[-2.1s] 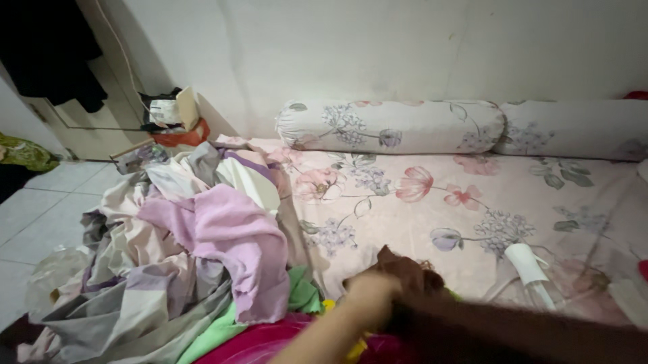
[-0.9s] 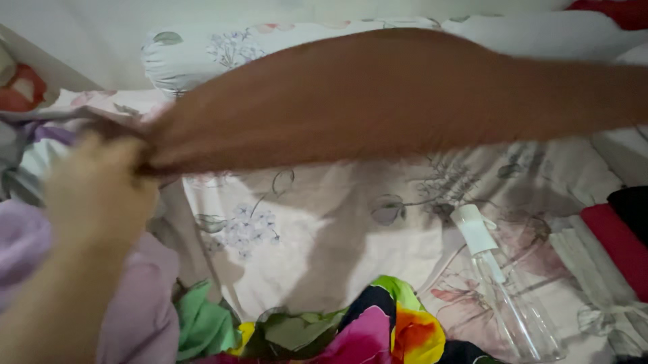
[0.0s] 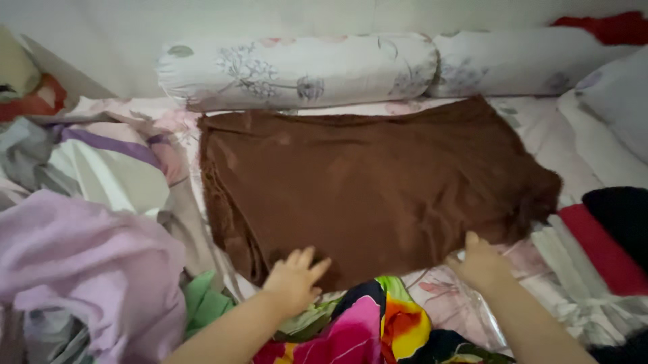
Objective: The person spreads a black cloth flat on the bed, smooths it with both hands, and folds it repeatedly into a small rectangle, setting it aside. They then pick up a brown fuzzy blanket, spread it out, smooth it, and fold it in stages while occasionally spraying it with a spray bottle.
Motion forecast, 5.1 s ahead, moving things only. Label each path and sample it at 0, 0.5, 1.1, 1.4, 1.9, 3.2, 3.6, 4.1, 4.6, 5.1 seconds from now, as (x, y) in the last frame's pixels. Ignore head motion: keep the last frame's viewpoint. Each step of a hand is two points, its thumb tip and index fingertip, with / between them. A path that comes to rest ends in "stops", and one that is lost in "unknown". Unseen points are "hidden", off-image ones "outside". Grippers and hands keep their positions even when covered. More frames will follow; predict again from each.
brown fuzzy blanket: (370, 192) (359, 181) (359, 181) (359, 181) (359, 181) (355, 187) (338, 193) (339, 192) (340, 188) (343, 187)
clear spray bottle with white top: (484, 303) (504, 292) (322, 277) (284, 301) (329, 230) (548, 264) (461, 275) (507, 221) (516, 257) (421, 239)
left hand: (316, 292)/(322, 260) (280, 277)/(276, 259) (173, 232)/(182, 229) (192, 227)/(199, 225) (209, 230)/(213, 229) (221, 250)/(216, 235) (95, 237)/(99, 231) (181, 223)/(178, 218) (280, 296)/(289, 264) (262, 272)/(263, 263)
right hand: (449, 258)/(472, 237) (497, 300)/(500, 256) (335, 270)/(316, 216) (288, 307)/(283, 287) (315, 215)/(317, 194) (528, 216)/(561, 196) (436, 252)/(428, 225) (498, 184)/(520, 167) (489, 251)/(480, 227) (411, 202)/(430, 181)

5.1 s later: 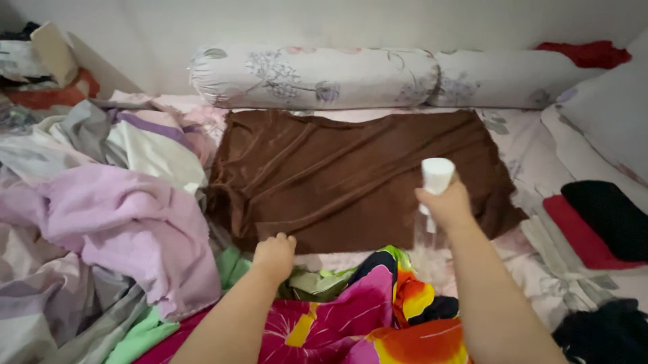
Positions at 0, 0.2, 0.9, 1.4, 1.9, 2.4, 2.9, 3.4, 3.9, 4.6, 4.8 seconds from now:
brown fuzzy blanket: (359, 180) (359, 180) (359, 180) (363, 181) (371, 177) (347, 177) (341, 178) (340, 178) (349, 178) (340, 193) (338, 193)
clear spray bottle with white top: (432, 217) (490, 226) (566, 247) (532, 271) stops
left hand: (287, 254)/(287, 246) (286, 252)/(287, 244) (279, 252)/(277, 246) (235, 234)/(231, 226) (244, 206)/(244, 195) (319, 255)/(326, 243) (316, 261)/(318, 236) (318, 269)/(334, 252) (308, 253)/(314, 241) (322, 241)/(325, 218) (318, 242)/(323, 225)
right hand: (421, 193)/(437, 177) (482, 198)/(505, 188) (531, 242)/(578, 223) (488, 217)/(507, 233) (489, 189)/(491, 180) (353, 248)/(355, 241) (336, 246)/(333, 226) (340, 231)/(347, 225) (377, 226)/(378, 229) (350, 242)/(350, 240) (333, 257)/(335, 254)

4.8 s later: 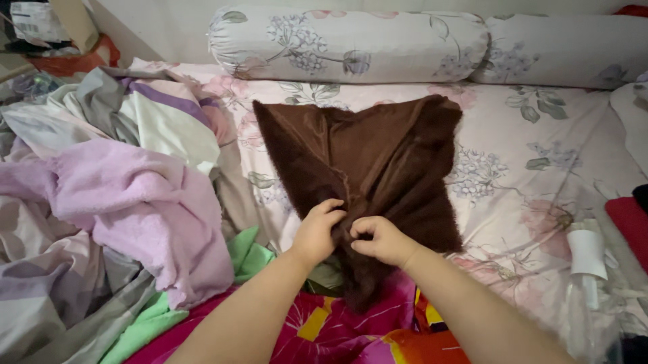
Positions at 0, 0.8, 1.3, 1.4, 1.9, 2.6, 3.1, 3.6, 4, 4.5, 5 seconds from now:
brown fuzzy blanket: (364, 177) (363, 175) (364, 173) (363, 177) (325, 175) (377, 181) (374, 266) outside (394, 132) (392, 156) (485, 297)
left hand: (340, 229)/(345, 212) (340, 222)/(342, 215) (341, 218)/(341, 213) (324, 202)/(325, 196) (192, 166)/(181, 155) (193, 207)/(206, 182) (277, 199)/(279, 187) (217, 23)/outside (344, 225)/(349, 217) (362, 239)/(367, 218) (338, 256)/(342, 242)
right hand: (355, 246)/(357, 243) (388, 203)/(382, 193) (360, 229)/(354, 210) (350, 238)/(352, 218) (352, 271)/(358, 233) (581, 229)/(584, 231) (505, 230)/(512, 222) outside (429, 215)/(456, 173) (376, 242)/(372, 235) (547, 222)/(561, 219)

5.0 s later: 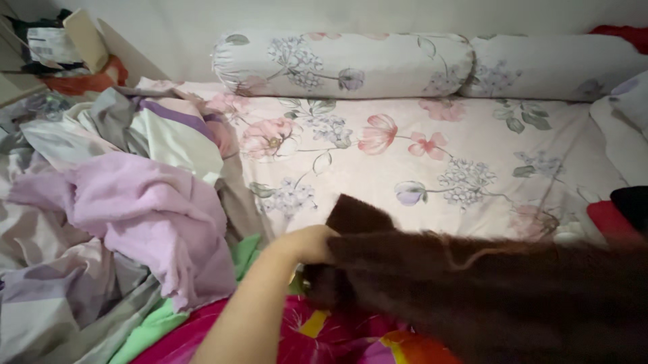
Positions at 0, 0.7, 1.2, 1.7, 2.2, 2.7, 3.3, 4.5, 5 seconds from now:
brown fuzzy blanket: (476, 298) (422, 97) (387, 163) (390, 171) (390, 172) (386, 173) (391, 175) stops
left hand: (336, 264)/(339, 251) (266, 109)/(271, 78) (289, 220)/(281, 210) (293, 212)/(282, 209) (285, 190)/(282, 195) (295, 230)/(287, 212) (310, 219)/(295, 202) (285, 235)/(283, 231) (280, 222)/(262, 214)
right hand: (530, 225)/(543, 223) (594, 138)/(591, 120) (501, 221)/(509, 211) (501, 218)/(517, 218) (509, 217)/(517, 223) (500, 218)/(509, 219) (463, 222)/(468, 221) (497, 226)/(495, 218) (511, 226)/(519, 225)

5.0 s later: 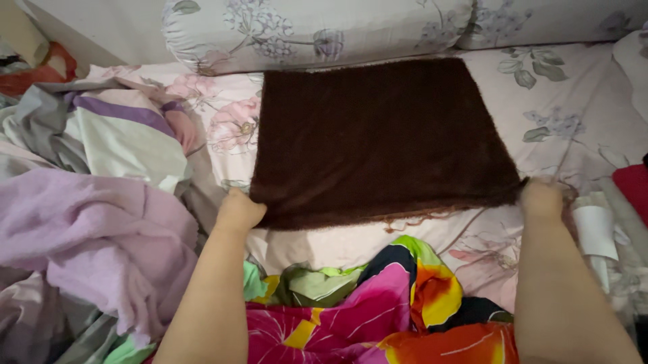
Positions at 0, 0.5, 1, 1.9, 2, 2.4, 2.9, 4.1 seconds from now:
brown fuzzy blanket: (377, 144) (380, 138) (385, 204) (367, 124) (367, 142) (369, 149) (370, 159) (370, 159)
left hand: (257, 205)/(238, 197) (258, 185)/(263, 178) (115, 172)/(124, 154) (230, 165)/(236, 161) (246, 190)/(248, 187) (245, 217)/(242, 205) (339, 205)/(327, 169) (359, 233)/(349, 195)
right hand: (518, 186)/(527, 185) (518, 162)/(520, 155) (619, 58)/(624, 43) (540, 149)/(538, 143) (514, 172)/(512, 165) (510, 194)/(506, 186) (362, 202)/(360, 171) (371, 216)/(371, 180)

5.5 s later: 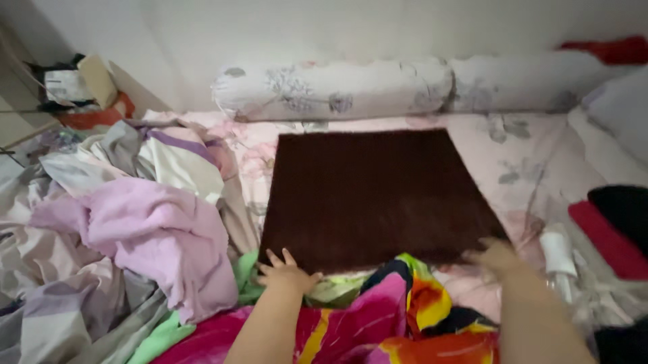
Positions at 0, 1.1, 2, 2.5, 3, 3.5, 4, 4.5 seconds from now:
brown fuzzy blanket: (375, 197) (375, 197) (375, 197) (375, 197) (375, 197) (375, 197) (374, 197) (365, 186)
clear spray bottle with white top: (564, 278) (376, 236) (511, 224) (475, 242) (405, 208) (563, 242) (552, 270) (552, 270)
left hand: (321, 275)/(282, 247) (363, 292)/(356, 285) (360, 290)/(351, 286) (361, 299)/(352, 290) (369, 298)/(355, 291) (339, 254)/(326, 253) (280, 253)/(263, 242) (308, 222)/(311, 209)
right hand: (464, 252)/(475, 242) (360, 236)/(353, 222) (509, 196)/(521, 189) (466, 244)/(468, 236) (394, 192)/(400, 178) (548, 245)/(610, 216) (483, 242)/(494, 243) (428, 186)/(440, 175)

